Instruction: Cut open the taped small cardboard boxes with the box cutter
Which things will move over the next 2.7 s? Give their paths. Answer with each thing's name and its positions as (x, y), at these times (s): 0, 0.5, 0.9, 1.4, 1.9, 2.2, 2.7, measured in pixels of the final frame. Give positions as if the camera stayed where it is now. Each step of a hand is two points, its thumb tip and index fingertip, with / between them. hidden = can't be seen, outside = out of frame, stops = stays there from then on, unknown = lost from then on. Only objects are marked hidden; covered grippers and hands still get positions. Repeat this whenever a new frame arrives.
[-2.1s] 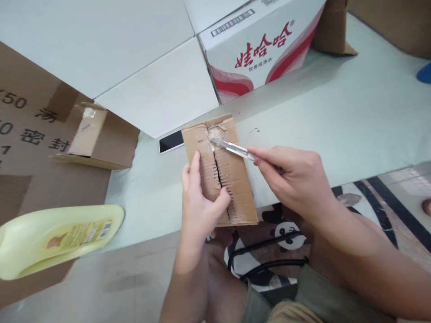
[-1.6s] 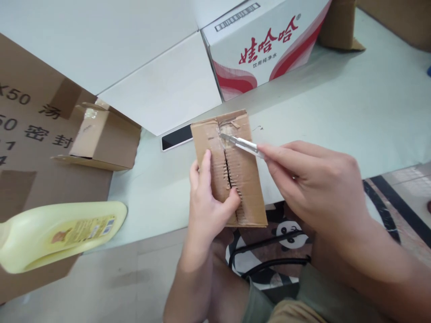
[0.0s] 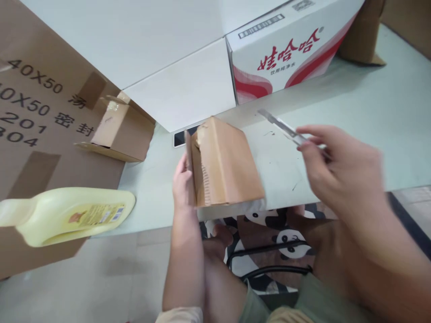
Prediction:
small brown cardboard box: (226, 163) (226, 150) (230, 152) (233, 151) (235, 148) (244, 140) (239, 141)
white box cutter: (291, 133) (278, 145) hidden hidden hidden hidden hidden
left hand: (194, 168)/(194, 149) (212, 173)/(207, 166) (196, 178)/(203, 166) (214, 187)/(210, 171) (225, 187)/(217, 174) (219, 177)/(211, 173) (212, 175)/(203, 160)
right hand: (304, 145)/(291, 133) (259, 176)/(254, 171) (252, 174)/(248, 145) (252, 173)/(250, 149) (258, 171)/(258, 157) (260, 163)/(274, 140) (259, 167)/(265, 150)

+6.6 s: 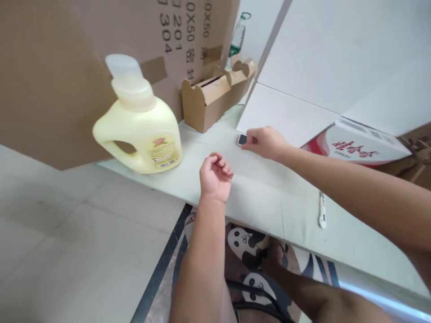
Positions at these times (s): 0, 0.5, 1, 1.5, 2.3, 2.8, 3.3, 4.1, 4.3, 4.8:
white box cutter: (323, 210) (323, 210) (323, 210) (323, 210) (323, 210) (323, 210) (323, 210) (339, 204) (336, 204) (336, 208)
small brown cardboard box with notched flaps: (207, 103) (206, 104) (272, 203) (276, 186) (260, 188) (287, 181) (275, 170) (257, 156) stops
left hand: (219, 157)/(218, 158) (197, 148)/(197, 151) (262, 156)/(261, 154) (297, 157)/(280, 158) (274, 161)/(280, 159) unknown
right hand: (244, 147)/(253, 147) (197, 115)/(193, 108) (329, 234)/(327, 240) (346, 221)/(341, 217) (333, 209)/(321, 196) (335, 221)/(352, 192) (343, 213)/(333, 203) (355, 215)/(343, 206) (353, 216)/(341, 209) (350, 216)/(337, 210)

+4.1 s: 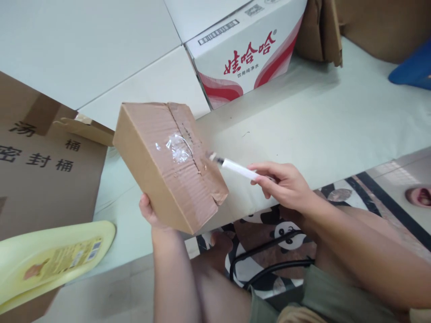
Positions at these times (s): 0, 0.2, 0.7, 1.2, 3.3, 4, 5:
white box cutter: (241, 170) (238, 175) (242, 177) (244, 175) (247, 176) (250, 175) (271, 217)
small brown cardboard box with notched flaps: (172, 165) (173, 164) (173, 166) (173, 166) (179, 168) (181, 167) (184, 168)
left hand: (140, 196)/(158, 180) (140, 195)/(159, 178) (144, 194)/(160, 178) (145, 194)/(158, 175) (146, 193)/(165, 175) (149, 192)/(163, 177) (148, 190)/(167, 177)
right hand: (254, 177)/(244, 170) (252, 179)/(242, 178) (250, 181)/(241, 180) (253, 179)/(247, 180) (259, 177)/(261, 192) (259, 177)/(256, 185) (290, 212)/(273, 205)

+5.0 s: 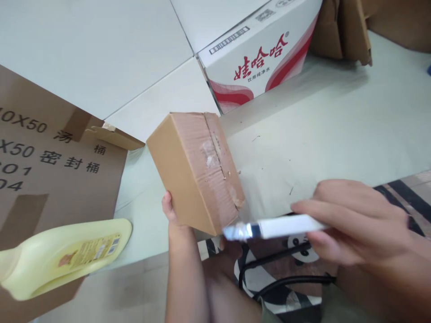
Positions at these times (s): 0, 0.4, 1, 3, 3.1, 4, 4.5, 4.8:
white box cutter: (283, 227) (258, 174) (278, 158) (308, 164) stops
small brown cardboard box with notched flaps: (195, 171) (198, 171) hidden (248, 158) (248, 159) (255, 158) (240, 160) (236, 166)
right hand: (304, 223)/(286, 214) (274, 177)/(262, 187) (282, 162)/(284, 160) (262, 185)/(257, 165) (261, 189)/(255, 167) unknown

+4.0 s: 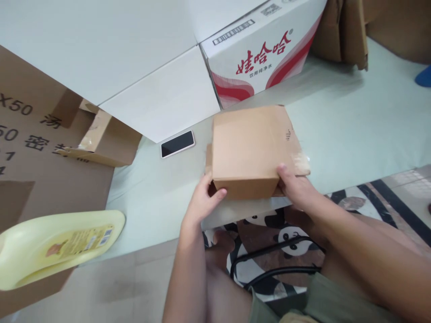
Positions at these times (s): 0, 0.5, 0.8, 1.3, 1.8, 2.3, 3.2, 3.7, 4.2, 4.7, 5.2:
small brown cardboard box with notched flaps: (253, 153) (238, 154) (234, 160) (234, 161) (236, 159) (236, 159) (236, 157) (236, 158) (233, 159) stops
left hand: (225, 189)/(224, 174) (217, 184)/(208, 170) (219, 184)/(217, 177) (207, 186)/(208, 178) (210, 181)/(211, 175) (210, 180)/(211, 176) (211, 180)/(211, 176) (210, 178)/(211, 176) (220, 185)/(217, 179) (216, 179)/(215, 176) (215, 177)/(213, 177)

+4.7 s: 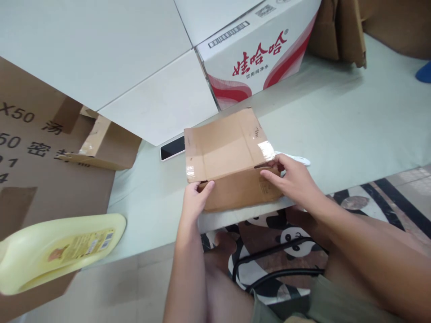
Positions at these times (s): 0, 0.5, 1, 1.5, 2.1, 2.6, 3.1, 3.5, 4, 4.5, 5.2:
small brown cardboard box with notched flaps: (231, 161) (229, 161) (230, 162) (230, 162) (229, 162) (221, 165) (213, 167) (214, 167) (215, 165) (212, 155) (221, 157)
left hand: (215, 181)/(213, 178) (214, 180)/(212, 179) (213, 180)/(212, 179) (214, 180)/(213, 178) (212, 180)/(212, 179) (200, 181)/(197, 182) (193, 179)/(188, 176) (193, 180)/(191, 179) (200, 180)/(193, 181) (194, 176)/(183, 174) (170, 179)/(191, 183)
right hand: (262, 171)/(272, 171) (264, 170)/(274, 177) (269, 163)/(273, 183) (262, 173)/(278, 181) (262, 178)/(266, 182) (265, 175)/(265, 178) (274, 157)/(265, 161) (256, 211)/(245, 213) (260, 176)/(257, 163) (253, 178)/(248, 168) (248, 187)/(247, 182)

